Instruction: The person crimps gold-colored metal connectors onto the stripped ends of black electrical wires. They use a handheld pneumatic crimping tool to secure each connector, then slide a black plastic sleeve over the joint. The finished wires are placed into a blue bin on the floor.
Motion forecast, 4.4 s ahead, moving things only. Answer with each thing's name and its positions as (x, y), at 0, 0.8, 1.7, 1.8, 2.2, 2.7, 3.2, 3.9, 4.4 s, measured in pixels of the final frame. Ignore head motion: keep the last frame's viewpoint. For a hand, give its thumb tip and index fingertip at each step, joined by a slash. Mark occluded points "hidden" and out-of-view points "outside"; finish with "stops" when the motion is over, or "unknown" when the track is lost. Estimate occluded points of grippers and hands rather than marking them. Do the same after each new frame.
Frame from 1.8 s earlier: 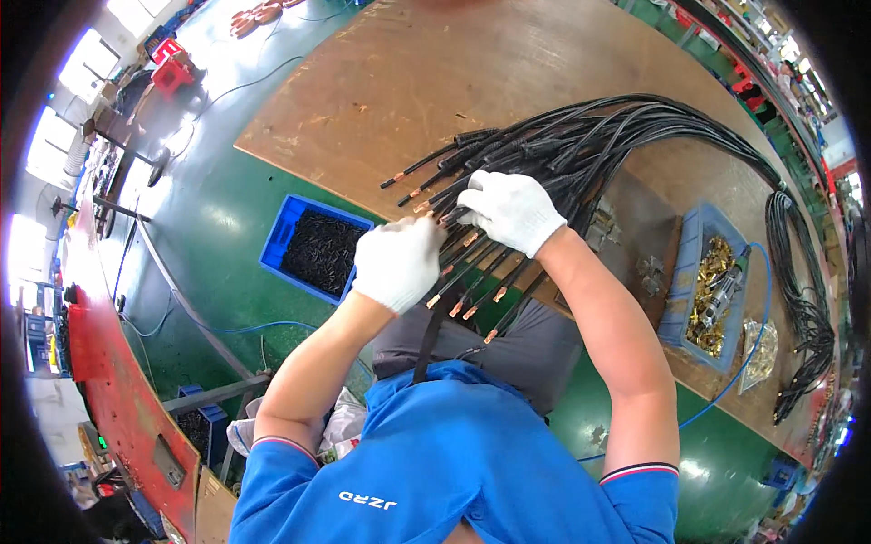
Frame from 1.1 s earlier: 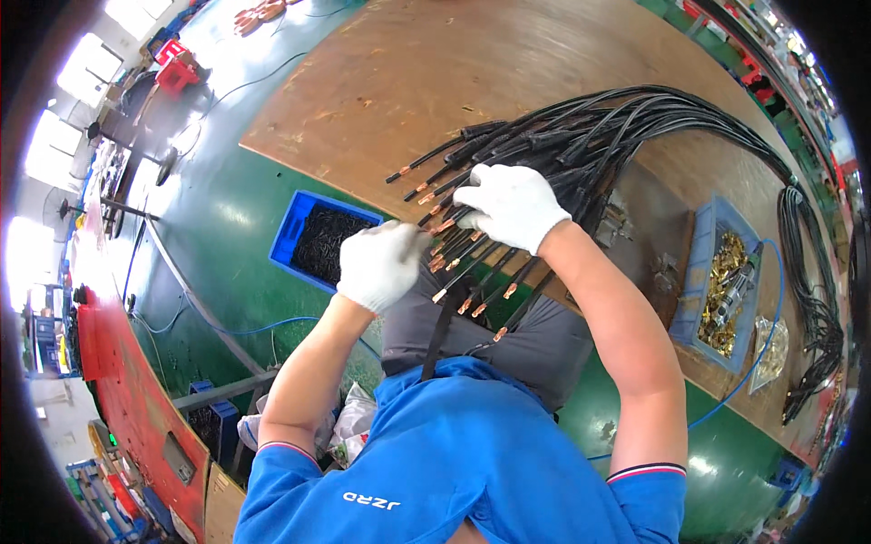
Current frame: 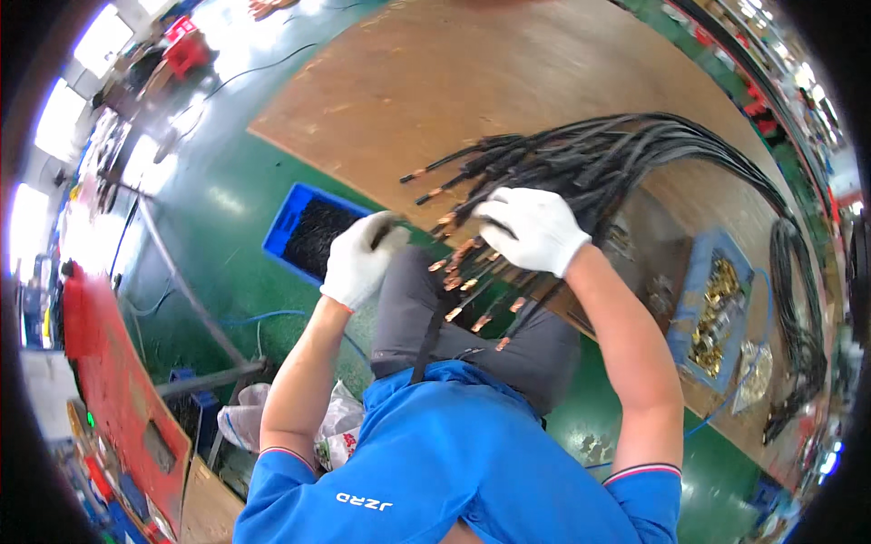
bundle of black wires: (592, 158) (584, 152) (595, 155) (589, 156) (599, 155) (600, 153) (591, 154) (621, 161) (634, 146)
left hand: (402, 233)/(392, 217) (385, 236)/(386, 243) (458, 199)/(436, 195) (455, 197)/(437, 196) (448, 202)/(436, 204) (397, 176)/(391, 171) (380, 230)/(379, 232) (462, 154)/(444, 132) (658, 167)/(657, 122)
right hand: (484, 231)/(485, 219) (453, 209)/(455, 213) (472, 192)/(471, 176) (466, 196)/(460, 179) (462, 200)/(459, 179) (459, 199)/(458, 185) (451, 196)/(445, 175) (554, 315)/(572, 296) (482, 316)/(473, 301)

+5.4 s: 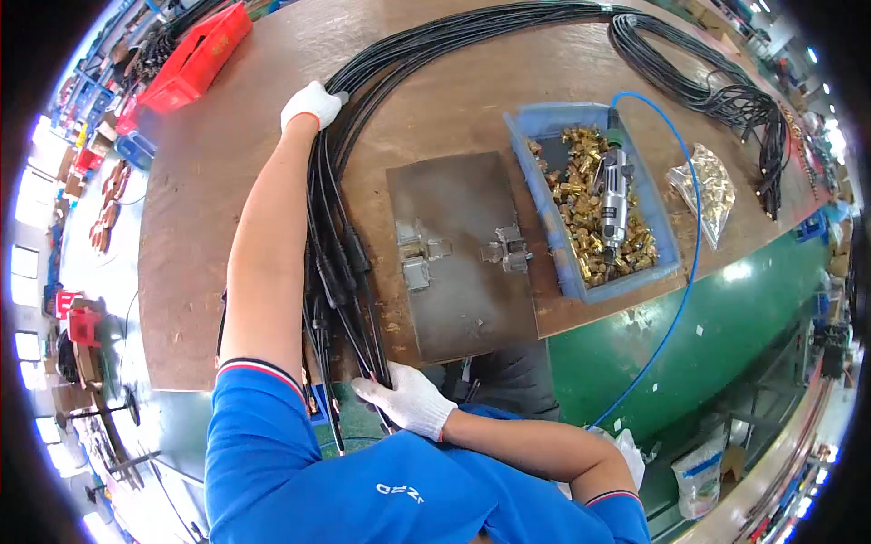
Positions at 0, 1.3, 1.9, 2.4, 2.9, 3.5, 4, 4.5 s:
bundle of black wires: (324, 156) (303, 180) stops
black wire with stripped end: hidden (368, 311) (408, 306) (407, 283) (401, 266) (398, 260) (404, 260) (402, 250)
gold metal connector: hidden hidden hidden hidden hidden hidden (539, 219) (456, 231)
left hand: (344, 94)/(320, 94) (356, 333)/(361, 312) (390, 313)/(398, 296) (396, 296)/(395, 278) (402, 278)/(406, 260) (397, 269)/(403, 251) (399, 269)/(414, 246) (395, 263)/(414, 233)
right hand: (356, 378)/(368, 392) (372, 361)/(384, 366) (416, 320)/(423, 303) (426, 293)/(432, 280) (590, 169)/(592, 155) (578, 184)/(569, 167) (553, 209)/(529, 199) (474, 228)/(457, 217)

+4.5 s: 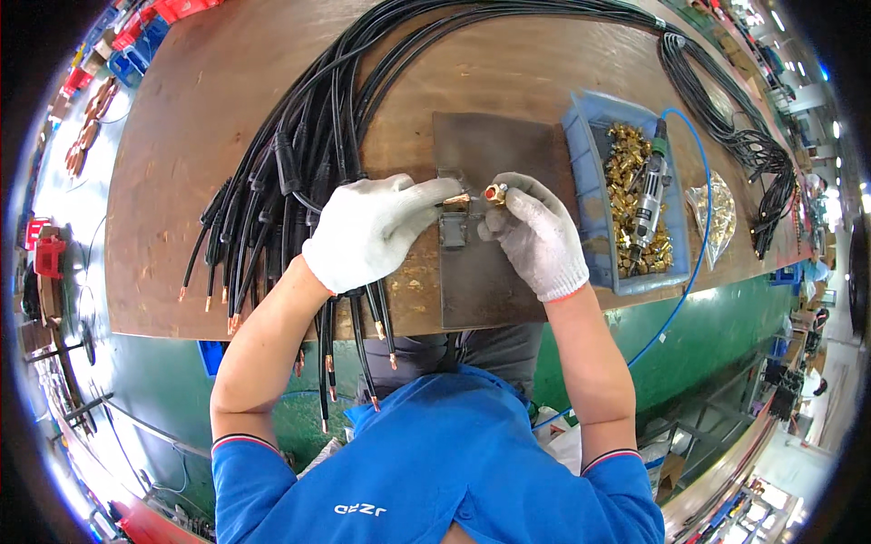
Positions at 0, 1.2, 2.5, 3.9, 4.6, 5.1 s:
gold metal connector: (495, 193) (475, 199) (450, 202) stops
silver pneumatic tool with blue hose: (652, 192) (652, 192) (652, 192) (655, 170) (702, 194) (550, 125)
left hand: (422, 216)/(452, 186) (427, 217)/(451, 188) (424, 214)/(424, 205) (427, 206)/(426, 196) stops
right hand: (517, 195)/(498, 180) (493, 199)/(479, 187) (464, 206)/(463, 191) (639, 180)/(670, 158) (745, 171)/(734, 151) (516, 124)/(518, 88)

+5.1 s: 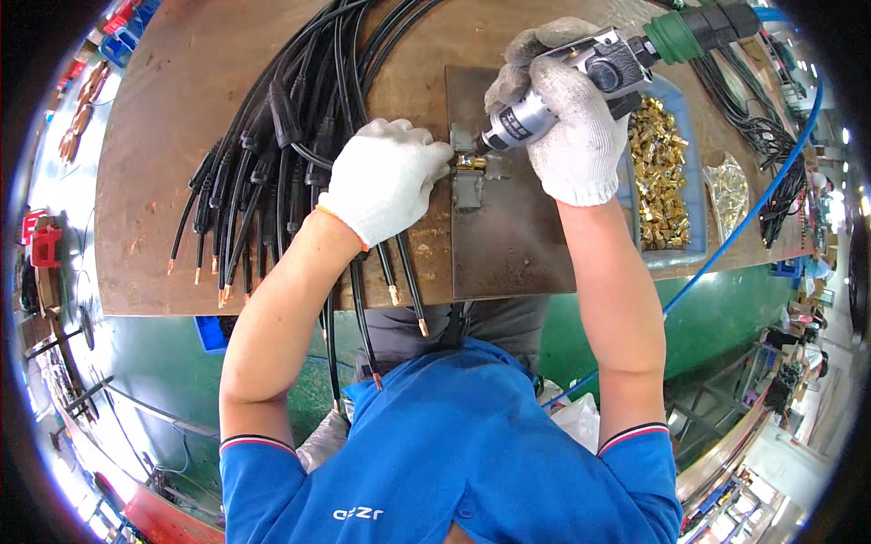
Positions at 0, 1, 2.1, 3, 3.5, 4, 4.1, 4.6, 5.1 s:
black wire with stripped end: (437, 163) (438, 165) (453, 175) (489, 178) (544, 118) (477, 185) (481, 190) (490, 217) (472, 221)
gold metal connector: (470, 163) (469, 165) (491, 177) (518, 179) (607, 123) (547, 202) (546, 203) (534, 230) (528, 235)
silver pneumatic tool with blue hose: (585, 79) (526, 87) (672, 154) (676, 170) stops
black plastic sleeve: (284, 116) (284, 116) (284, 116) (284, 116) (356, 120) (416, 179) (425, 187) (463, 213) (486, 225)
left hand: (434, 169)/(439, 156) (434, 165)/(432, 162) (456, 183)/(456, 169) (476, 197)/(489, 166) (351, 140)/(373, 88) (421, 215)/(419, 143) (431, 221)/(439, 145) (456, 235)/(473, 178) (475, 246)/(493, 196)
right hand: (547, 75)/(549, 37) (460, 107)/(469, 81) (660, 134)/(677, 140) (532, 160)/(512, 163) (632, 108)/(597, 107) (559, 219)/(550, 186) (559, 216)/(554, 186) (546, 253)/(545, 225) (538, 258)/(545, 232)

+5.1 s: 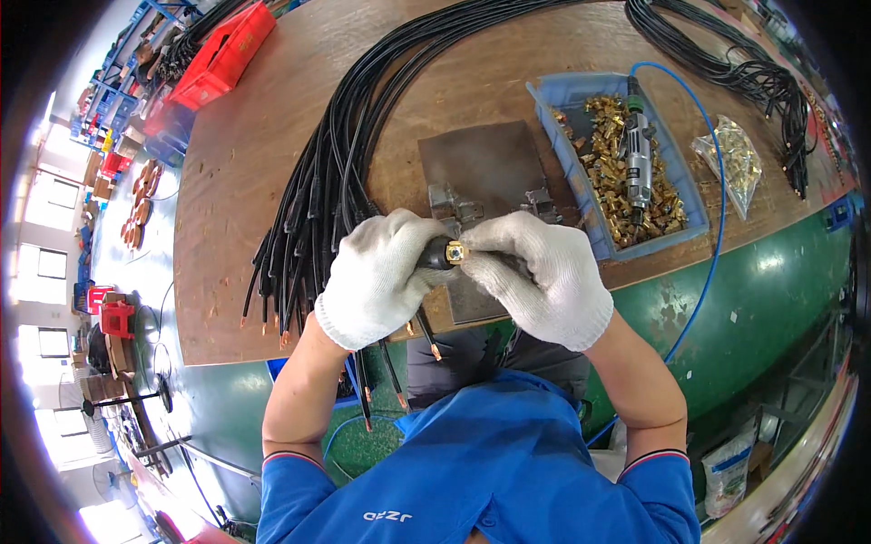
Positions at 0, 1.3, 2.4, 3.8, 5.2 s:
black wire with stripped end: (422, 253) (341, 131) (396, 100) (424, 107) (465, 117)
gold metal connector: (456, 252) hidden hidden hidden (529, 54)
black plastic sleeve: (433, 253) (411, 135) (417, 116) (440, 124) (497, 93)
left hand: (446, 274)/(442, 232) (368, 81)/(418, 93) (429, 112)/(443, 110) (449, 126)/(464, 122) (384, 181)/(458, 189)
right hand: (470, 267)/(470, 246) (438, 129)/(441, 129) (430, 105)/(418, 108) (447, 114)/(433, 121) (503, 75)/(500, 88)

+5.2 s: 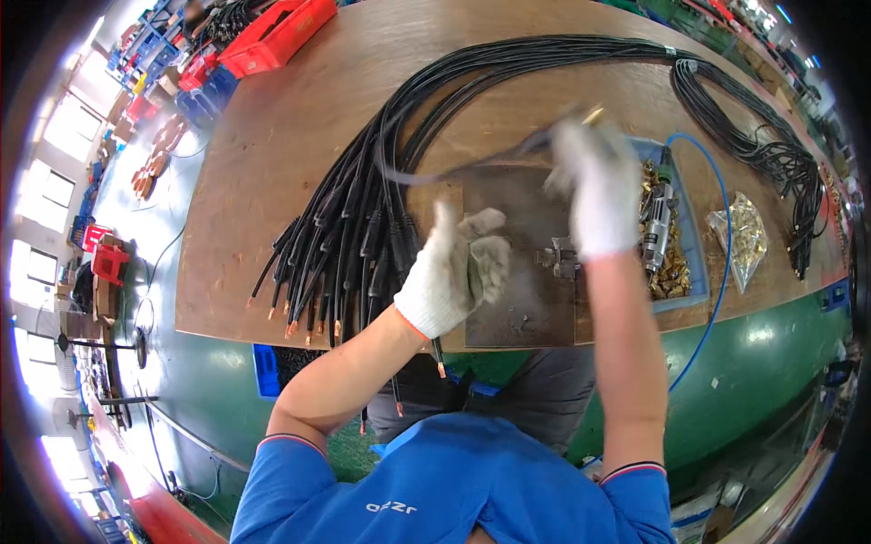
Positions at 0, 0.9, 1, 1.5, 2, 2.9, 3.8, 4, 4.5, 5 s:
black wire with stripped end: (510, 152) (599, 132) stops
black wire with stripped end: hidden (434, 335) (453, 329) (439, 279) (451, 267) (466, 252) (475, 239) (477, 238) (482, 240) (472, 244)
gold metal connector: hidden hidden hidden hidden hidden hidden (515, 226) (511, 229) (508, 235) (490, 242)
black plastic sleeve: (544, 137) (622, 104) stops
left hand: (433, 200)/(498, 223) (421, 271)/(426, 253) (429, 275)/(442, 249) (398, 271)/(397, 254) (419, 275)/(434, 254) (457, 259)/(479, 242) (456, 246)/(486, 225) (457, 245)/(488, 221) (461, 251)/(489, 227) (467, 254)/(471, 237)
right hand: (567, 130)/(557, 139) (417, 313)/(439, 298) (423, 307)/(439, 291) (455, 298)/(465, 289) (478, 282)/(486, 278) (616, 201)/(616, 181) (535, 233)/(529, 204) (529, 235)/(521, 206) (524, 241)/(519, 213) (502, 252)/(498, 235)

